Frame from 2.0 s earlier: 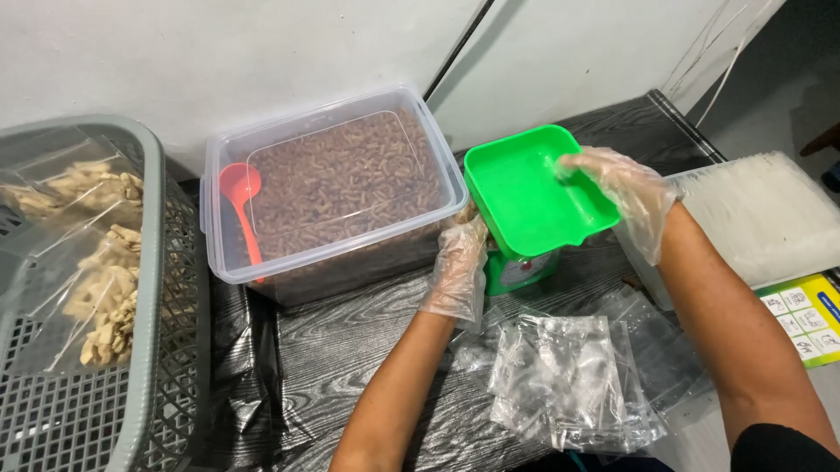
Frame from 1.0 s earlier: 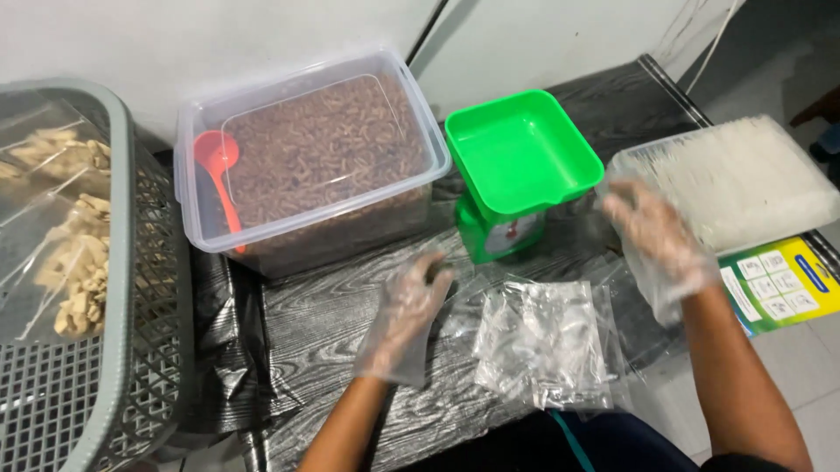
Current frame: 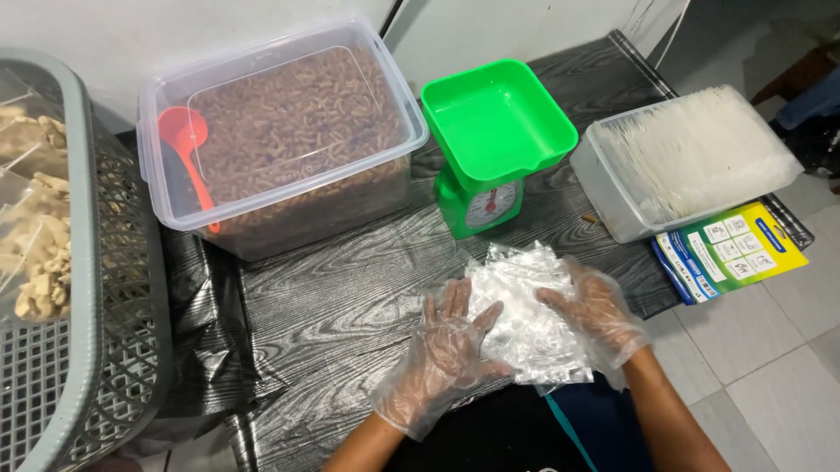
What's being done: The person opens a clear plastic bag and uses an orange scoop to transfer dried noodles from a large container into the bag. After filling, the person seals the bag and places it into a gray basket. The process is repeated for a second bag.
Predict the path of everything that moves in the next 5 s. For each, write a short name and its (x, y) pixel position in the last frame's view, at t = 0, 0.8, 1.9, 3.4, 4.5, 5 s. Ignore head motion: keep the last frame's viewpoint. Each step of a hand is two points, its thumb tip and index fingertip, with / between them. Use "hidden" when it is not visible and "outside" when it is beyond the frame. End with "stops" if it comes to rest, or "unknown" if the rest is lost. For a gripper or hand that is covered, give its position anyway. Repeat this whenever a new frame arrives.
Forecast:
stack of clear plastic bags: (528, 315) (425, 310) (346, 306) (372, 280) (410, 311) (325, 265)
left hand: (506, 373)/(497, 302) (360, 307)/(334, 285) (315, 329)/(247, 285) (341, 286)/(310, 260) (392, 270)/(389, 263) (299, 274)/(272, 270)
right hand: (538, 293)/(558, 263) (511, 276)/(510, 255) (419, 304)/(382, 286) (434, 285)/(425, 273) (438, 338)/(453, 317) (377, 266)/(364, 244)

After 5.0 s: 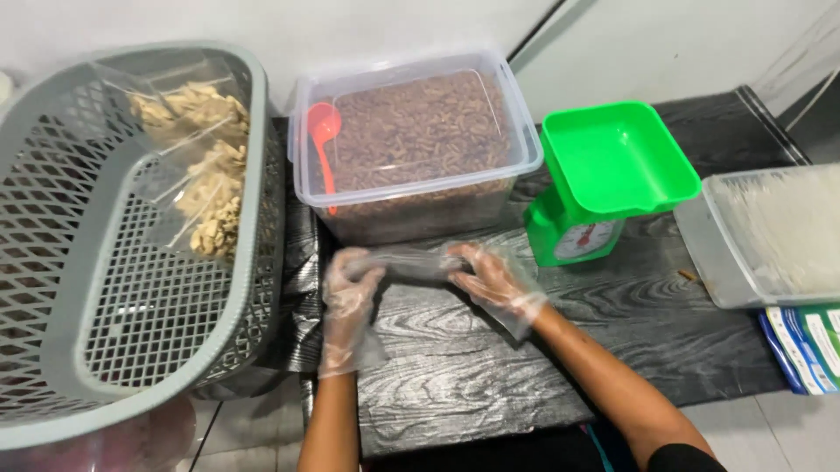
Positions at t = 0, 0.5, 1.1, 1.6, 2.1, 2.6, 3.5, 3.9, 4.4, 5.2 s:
stack of clear plastic bags: (413, 265) (403, 254) (405, 247) stops
left hand: (389, 268)/(368, 259) (379, 263)/(353, 258) (379, 264)/(357, 258) (384, 272)/(348, 251) (381, 268)/(346, 250) (379, 270)/(343, 245) (369, 267)/(339, 245) (373, 269)/(339, 244) (372, 267)/(340, 245) (380, 269)/(346, 245)
right hand: (459, 275)/(451, 253) (461, 270)/(452, 246) (440, 262)/(452, 254) (440, 259)/(454, 244) (434, 264)/(446, 248) (443, 259)/(452, 240) (444, 261)/(455, 238) (444, 260)/(455, 234) (442, 253)/(452, 233) (450, 246)/(457, 229)

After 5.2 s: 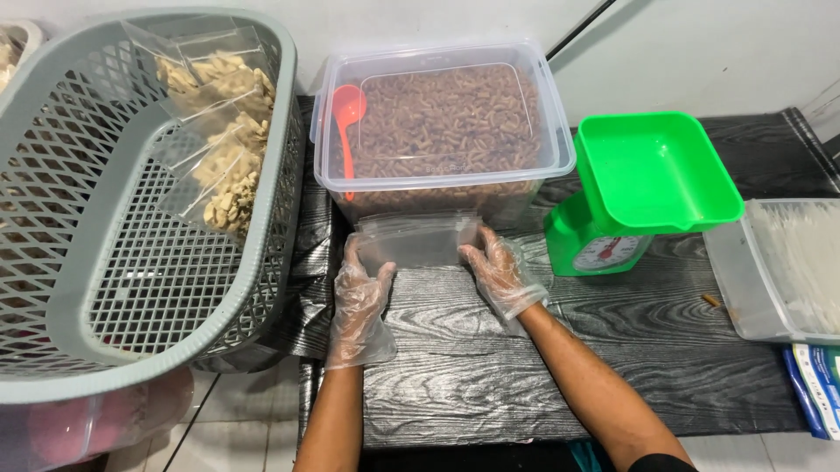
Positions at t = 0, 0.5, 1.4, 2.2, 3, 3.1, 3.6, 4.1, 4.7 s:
left hand: (396, 261)/(363, 232) (399, 263)/(364, 231) (389, 255)/(354, 226) (410, 261)/(392, 233) (388, 258)/(388, 265) (393, 258)/(393, 260) (455, 271)/(446, 230) (452, 277)/(438, 239) (449, 287)/(446, 247)
right hand: (468, 245)/(477, 228) (459, 250)/(471, 231) (460, 251)/(474, 230) (469, 249)/(491, 220) (463, 256)/(464, 249) (463, 255)/(463, 252) (461, 256)/(467, 258) (459, 264)/(464, 257) (468, 253)/(469, 241)

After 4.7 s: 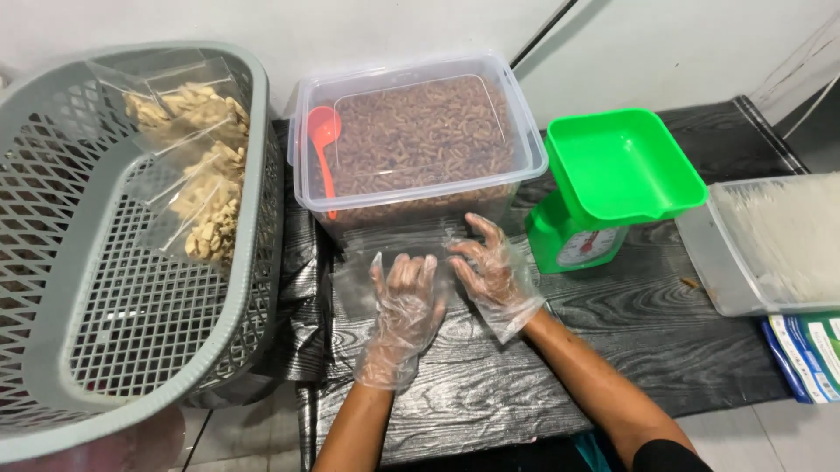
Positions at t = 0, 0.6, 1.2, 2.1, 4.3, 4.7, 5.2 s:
stack of clear plastic bags: (394, 260) (402, 259) (399, 260) (406, 247) stops
clear container lid: (417, 131) (417, 131) (417, 131) (417, 131) (723, 135) (703, 146) (702, 140)
left hand: (439, 295)/(433, 256) (440, 289)/(426, 257) (448, 290)/(409, 259) (442, 299)/(407, 254) (447, 287)/(398, 250) (448, 288)/(399, 249) (449, 287)/(393, 254)
right hand: (454, 261)/(454, 249) (598, 286)/(604, 285) (658, 302)/(640, 280) (436, 281)/(428, 276) outside (778, 179)/(774, 179) (688, 205)/(691, 224)

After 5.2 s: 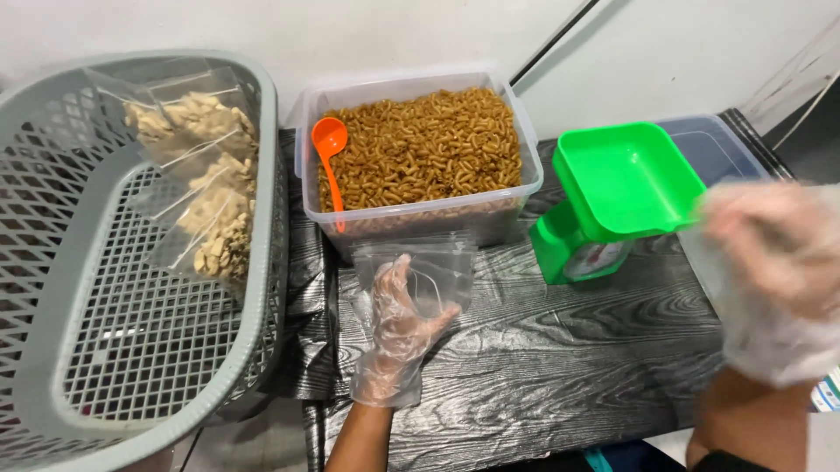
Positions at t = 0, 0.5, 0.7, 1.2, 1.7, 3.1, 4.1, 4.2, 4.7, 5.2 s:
single clear zip bag: (425, 288) (416, 284) (417, 278) (433, 280) (445, 290) (440, 291) (427, 288) (429, 287) (411, 282) (418, 273)
left hand: (464, 298)/(408, 264) (450, 298)/(400, 255) (454, 297)/(396, 252) (451, 318)/(409, 253) (466, 309)/(427, 265) (463, 305)/(421, 261) (456, 320)/(397, 254) (456, 319)/(400, 255) (410, 322)/(394, 265) (460, 293)/(388, 263)
right hand: (703, 216)/(705, 234) (440, 286)/(435, 295) (426, 294)/(441, 297) (439, 285)/(468, 305) (521, 298)/(526, 297) (656, 228)/(622, 230) (579, 280)/(598, 270) (558, 288)/(569, 270) (395, 322)/(417, 265) (430, 266)/(416, 277)

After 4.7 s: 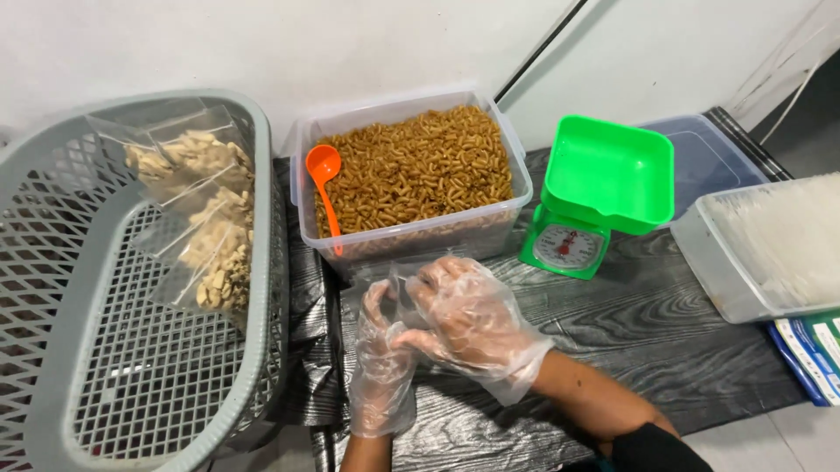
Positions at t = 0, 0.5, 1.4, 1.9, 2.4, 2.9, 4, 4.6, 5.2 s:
single clear zip bag: (404, 302) (411, 292) (381, 302) (361, 287) (337, 262) (330, 240) (342, 229) stops
orange scoop: (324, 184) (324, 184) (324, 184) (324, 184) (324, 184) (318, 176) (393, 179) (392, 160) (395, 155)
left hand: (406, 341)/(388, 285) (455, 308)/(381, 284) (426, 299)/(372, 288) (393, 289)/(330, 268) (374, 258)/(298, 235) (368, 246)/(302, 209) (375, 238)/(308, 206) (373, 232)/(304, 202) (382, 229)/(305, 200)
right hand: (390, 342)/(410, 284) (421, 285)/(409, 296) (398, 292)/(366, 281) (379, 305)/(366, 277) (344, 211)/(352, 217) (328, 209)/(342, 217) (406, 159)/(408, 165) (423, 152)/(432, 145) (425, 151)/(434, 144)

